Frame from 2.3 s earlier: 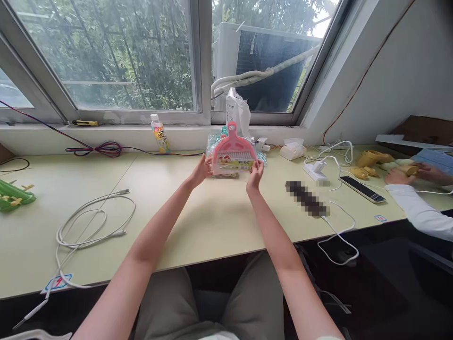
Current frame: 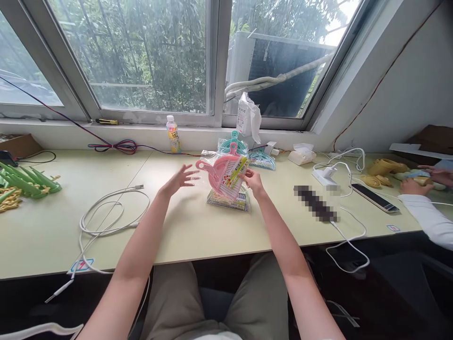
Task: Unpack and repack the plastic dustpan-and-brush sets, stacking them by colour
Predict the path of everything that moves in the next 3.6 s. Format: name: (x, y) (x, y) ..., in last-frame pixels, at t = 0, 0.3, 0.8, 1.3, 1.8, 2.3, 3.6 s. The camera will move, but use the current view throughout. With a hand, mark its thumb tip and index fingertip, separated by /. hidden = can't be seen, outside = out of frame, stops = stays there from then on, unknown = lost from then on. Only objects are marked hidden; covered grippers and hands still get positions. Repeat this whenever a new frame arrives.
pink dustpan: (225, 175) (224, 174) (229, 173) (229, 169) (231, 169) (231, 165) (225, 177)
pink hand brush: (227, 176) (226, 175) (231, 175) (231, 172) (233, 172) (233, 167) (226, 186)
clear plastic bag: (224, 176) (221, 174) (216, 171) (210, 168) (185, 159) (172, 171) (172, 171)
yellow-green paper label: (234, 177) (234, 175) (239, 171) (240, 170) (244, 168) (246, 165) (278, 179)
left hand: (189, 166)/(194, 165) (199, 176)/(196, 168) (197, 178)/(198, 169) (211, 175)/(219, 176) (188, 171)/(187, 170) (194, 164)/(187, 157) (221, 175)/(221, 182)
right hand: (236, 173)/(239, 173) (235, 173)/(239, 173) (240, 170)/(243, 171) (241, 170)/(243, 174) (244, 169)/(247, 172) (244, 169)/(246, 171) (224, 179)/(227, 175)

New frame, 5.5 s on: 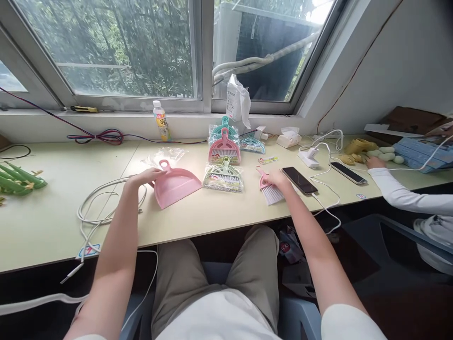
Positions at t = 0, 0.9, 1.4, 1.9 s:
pink dustpan: (175, 185) (186, 193) stops
pink hand brush: (270, 190) (242, 191) (185, 198) (183, 200)
left hand: (170, 174)/(166, 178) (166, 188)/(159, 195) (168, 174)/(166, 183) (168, 183)/(168, 181)
right hand: (265, 182)/(268, 182) (232, 179)/(235, 180) (175, 189)/(177, 183) (174, 187)/(176, 185)

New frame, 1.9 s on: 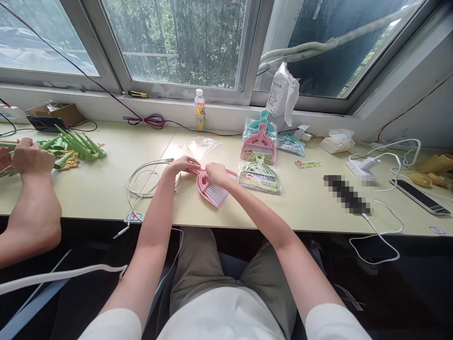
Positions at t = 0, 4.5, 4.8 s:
pink dustpan: (214, 184) (205, 175) (204, 172)
pink hand brush: (212, 189) (205, 178) (205, 175)
left hand: (201, 169)/(201, 168) (209, 153)/(213, 154) (203, 167)/(204, 161)
right hand: (206, 175)/(208, 173) (206, 154)/(205, 153) (225, 142)/(221, 139)

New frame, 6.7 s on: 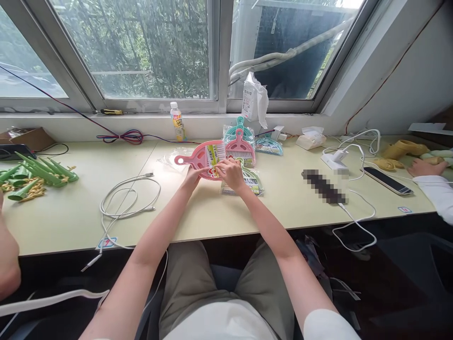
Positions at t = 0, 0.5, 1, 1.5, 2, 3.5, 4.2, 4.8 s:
pink dustpan: (207, 160) (213, 161) (220, 158) (224, 158) (222, 162) (215, 165) (215, 162) (220, 160)
pink hand brush: (210, 159) (216, 161) (223, 159) (226, 159) (224, 163) (217, 166) (217, 163) (221, 162)
clear plastic bag: (176, 159) (176, 159) (176, 159) (186, 157) (185, 161) (178, 144) (193, 147) (196, 143)
yellow-green paper label: (213, 161) (219, 163) (229, 159) (231, 159) (230, 164) (220, 167) (220, 164) (226, 161)
left hand: (211, 168)/(207, 157) (215, 169)/(211, 158) (193, 164)/(190, 161) (189, 164)/(189, 171) (183, 166)/(181, 159) (185, 157)/(191, 153) (198, 156)/(199, 153) (194, 153)/(201, 151)
right hand: (216, 168)/(214, 169) (220, 161)/(222, 159) (229, 158)/(231, 156) (231, 158)/(233, 156) (229, 161)/(231, 158) (224, 167)/(224, 164) (224, 163)/(225, 160) (227, 162)/(228, 160)

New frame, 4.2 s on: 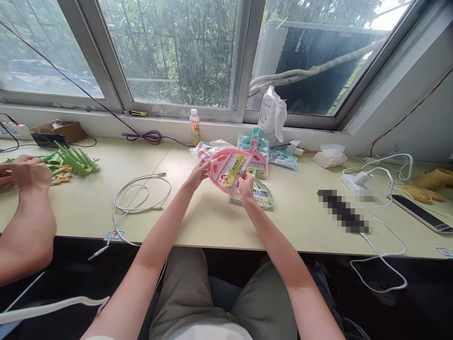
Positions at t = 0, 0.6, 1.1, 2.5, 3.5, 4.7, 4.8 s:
pink dustpan: (227, 169) (233, 168) (234, 167) (240, 161) (230, 172) (229, 162) (231, 164)
pink hand brush: (229, 171) (234, 170) (235, 168) (241, 163) (230, 174) (229, 164) (231, 166)
clear plastic bag: (211, 153) (215, 150) (227, 163) (240, 163) (231, 174) (229, 164) (231, 166)
yellow-green paper label: (234, 173) (240, 170) (239, 172) (245, 171) (233, 180) (229, 172) (232, 174)
left hand: (211, 162)/(212, 158) (208, 159)/(215, 157) (229, 173)/(231, 170) (234, 174)/(233, 170) (216, 177)/(220, 173) (213, 161)/(221, 167) (220, 172)/(221, 164)
right hand: (236, 172)/(237, 169) (240, 171)/(241, 169) (242, 171)/(243, 170) (244, 170)/(246, 166) (247, 168)/(247, 163) (242, 169)/(242, 164) (243, 169)/(243, 164)

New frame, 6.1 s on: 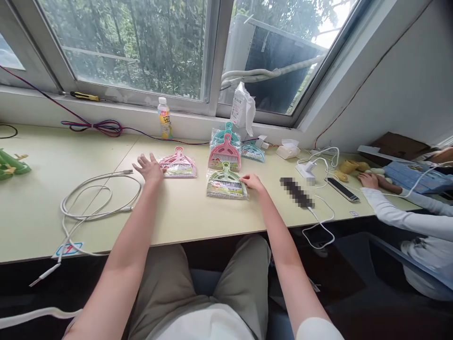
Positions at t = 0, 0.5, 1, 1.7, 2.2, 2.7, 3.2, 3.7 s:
bagged green dustpan-and-brush set: (226, 183) (216, 172) (202, 159) (210, 164) (201, 165) (211, 177) (225, 168) (219, 166)
left hand: (168, 167)/(158, 157) (206, 162)/(207, 162) (187, 152)/(187, 148) (203, 164)/(199, 156) (191, 165)/(191, 163) (204, 174)/(203, 170) (219, 186)/(217, 163) (207, 170)/(200, 158)
right hand: (237, 180)/(241, 182) (231, 163)/(230, 162) (213, 167)/(212, 176) (217, 168)/(222, 173) (226, 170)/(226, 168) (224, 167)/(228, 166) (238, 165)/(239, 165) unknown

